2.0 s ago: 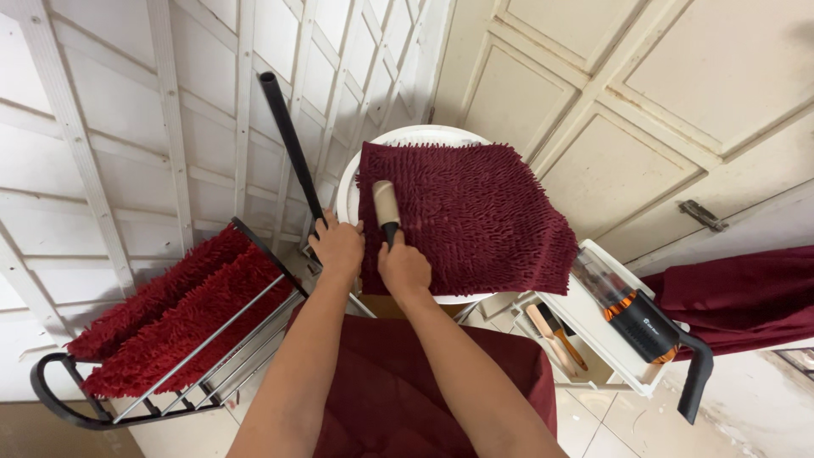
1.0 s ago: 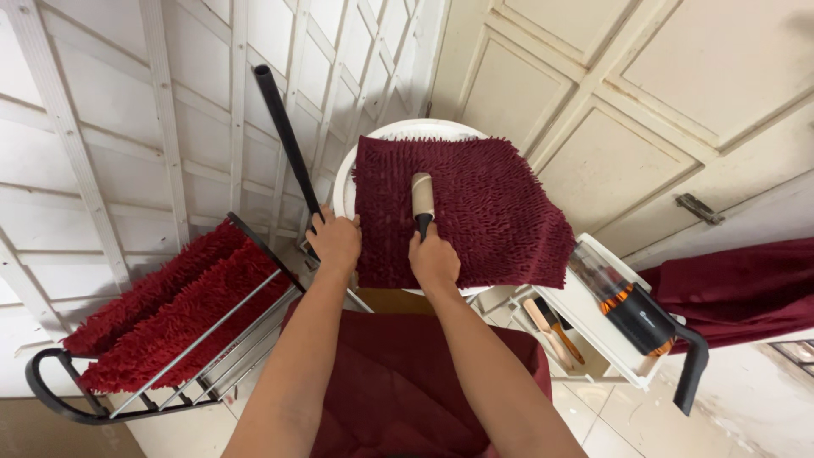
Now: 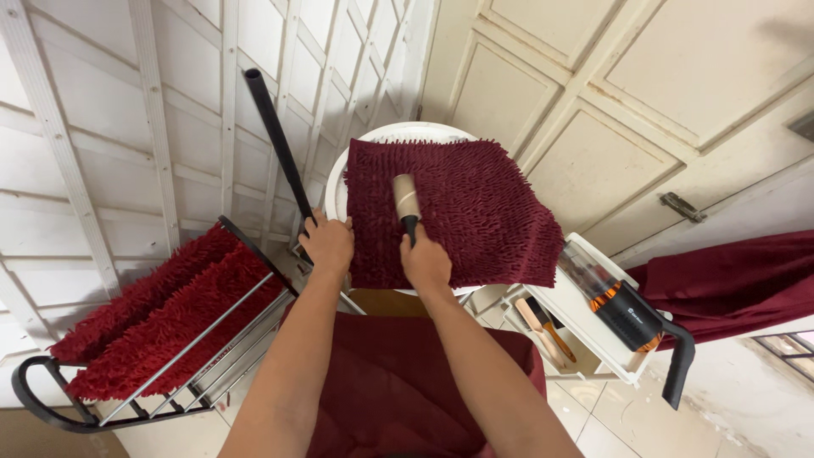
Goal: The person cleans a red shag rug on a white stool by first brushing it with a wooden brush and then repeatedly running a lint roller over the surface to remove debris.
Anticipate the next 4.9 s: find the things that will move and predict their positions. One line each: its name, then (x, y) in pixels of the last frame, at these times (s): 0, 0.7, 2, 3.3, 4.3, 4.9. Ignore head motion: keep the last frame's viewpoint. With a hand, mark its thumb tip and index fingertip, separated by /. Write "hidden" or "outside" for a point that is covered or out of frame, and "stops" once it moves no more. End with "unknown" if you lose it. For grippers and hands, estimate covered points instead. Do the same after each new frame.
lint roller with black handle: (407, 206) (401, 204) (442, 199) (378, 222) (434, 140) (420, 111)
left hand: (352, 227)/(340, 230) (350, 225)/(339, 231) (353, 230)/(349, 224) (353, 232)/(352, 220) (359, 166)/(357, 157) (378, 149)/(375, 145)
right hand: (406, 236)/(419, 227) (400, 232)/(414, 222) (439, 230)/(454, 220) (379, 253)/(394, 241) (448, 172)/(454, 162) (436, 141)/(441, 133)

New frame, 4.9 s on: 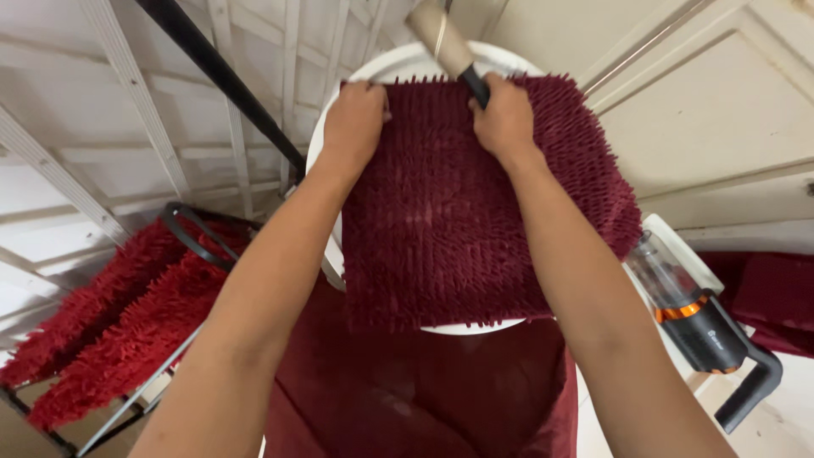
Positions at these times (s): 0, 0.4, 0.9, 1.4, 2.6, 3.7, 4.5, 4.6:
lint roller with black handle: (452, 53) (452, 77) (453, 111) (369, 206) (371, 207) (378, 206) (382, 211) (400, 204)
maroon shag rug: (473, 204) (468, 162) (479, 173) (484, 181) stops
left hand: (386, 113)/(381, 107) (374, 65)/(372, 67) (363, 162)/(370, 144) (365, 244)/(359, 228) (366, 248)/(356, 211) stops

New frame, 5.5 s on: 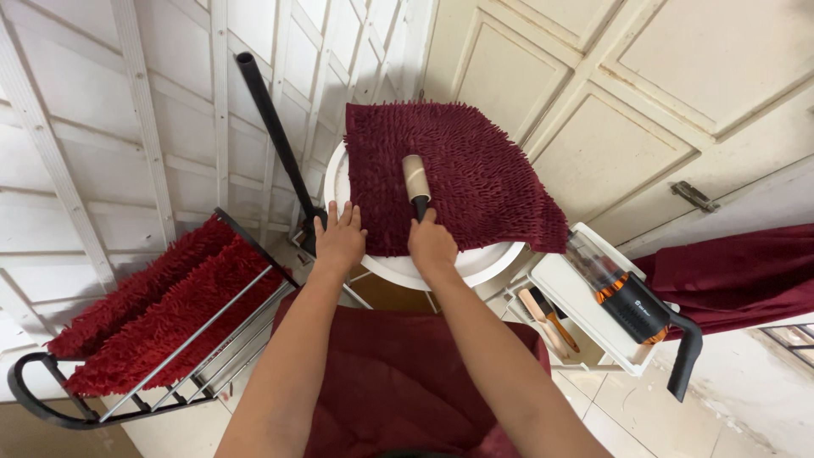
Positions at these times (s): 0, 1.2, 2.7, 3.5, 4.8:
lint roller with black handle: (417, 186) (436, 186) (376, 199) (368, 205) (412, 200)
left hand: (362, 230)/(355, 205) (360, 228)/(354, 203) (347, 229)/(356, 218) stops
right hand: (413, 221)/(429, 216) (431, 209)/(444, 219) (379, 228)/(391, 235) (373, 234)/(383, 243) (412, 229)/(424, 233)

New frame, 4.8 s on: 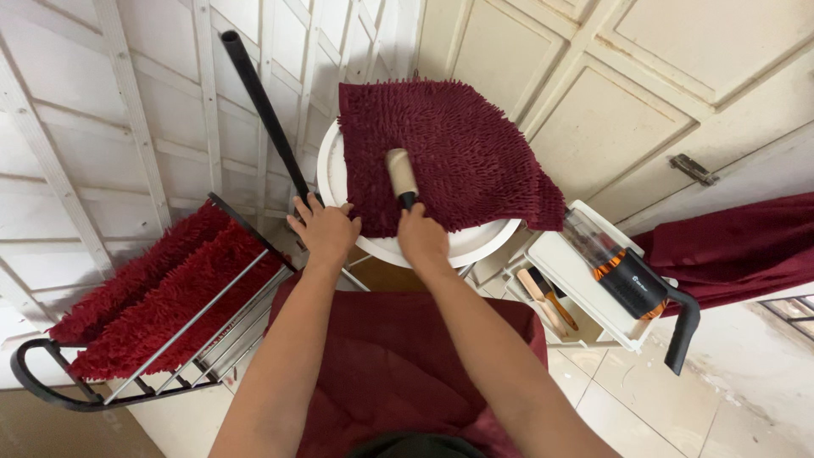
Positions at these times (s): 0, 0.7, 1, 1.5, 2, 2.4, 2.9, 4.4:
lint roller with black handle: (403, 181) (391, 181) (425, 177) (389, 180) (428, 173) (367, 186) (369, 195) (374, 202)
right hand: (404, 210)/(416, 215) (396, 212)/(410, 216) (423, 207)/(437, 212) (391, 210)/(405, 214) (427, 200)/(440, 209) (375, 219)/(389, 221) (371, 225)/(384, 231) (388, 231)/(402, 234)

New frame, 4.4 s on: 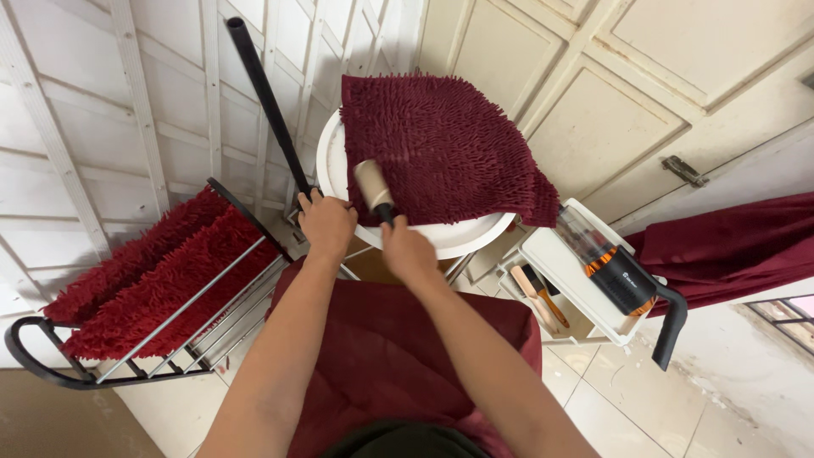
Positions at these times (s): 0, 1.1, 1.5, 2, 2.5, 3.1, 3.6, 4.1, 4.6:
lint roller with black handle: (375, 193) (369, 206) (377, 206) (366, 200) (389, 197) (405, 192) (396, 191) (426, 188) (415, 189)
left hand: (352, 212)/(348, 206) (358, 205)/(351, 191) (349, 224)/(352, 212) (349, 224)/(347, 222) (350, 217)/(350, 214) (350, 218)/(347, 217) (353, 218)/(348, 215) (367, 213)/(352, 211) (375, 198)/(353, 188)
right hand: (388, 222)/(401, 226) (374, 240)/(386, 242) (378, 241)/(389, 244) (367, 233)/(380, 240) (386, 227)/(399, 236) (405, 222)/(416, 231) (400, 224)/(413, 230) (425, 218)/(437, 226) (417, 221)/(430, 229)

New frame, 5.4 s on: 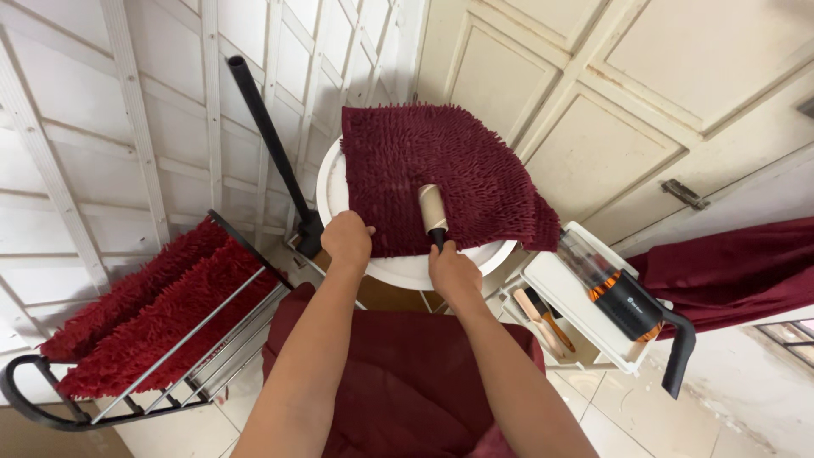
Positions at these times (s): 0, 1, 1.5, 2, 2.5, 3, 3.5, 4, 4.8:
lint roller with black handle: (434, 216) (429, 213) (424, 210) (420, 205) (393, 161) (393, 148) (386, 141) (398, 149) (395, 151)
maroon shag rug: (440, 181) (438, 188) (425, 197) (417, 198) stops
left hand: (371, 232)/(352, 232) (345, 221)/(331, 220) (319, 243)/(307, 241) (297, 197)/(291, 199) (344, 197)/(333, 171) (359, 200)/(349, 179) stops
right hand: (434, 250)/(447, 257) (446, 238)/(449, 245) (438, 248)/(449, 239) (433, 243)/(444, 238) (404, 192)/(408, 188) (392, 176)/(404, 180) (391, 168)/(403, 178) (397, 174)/(410, 181) (395, 178)/(409, 183)

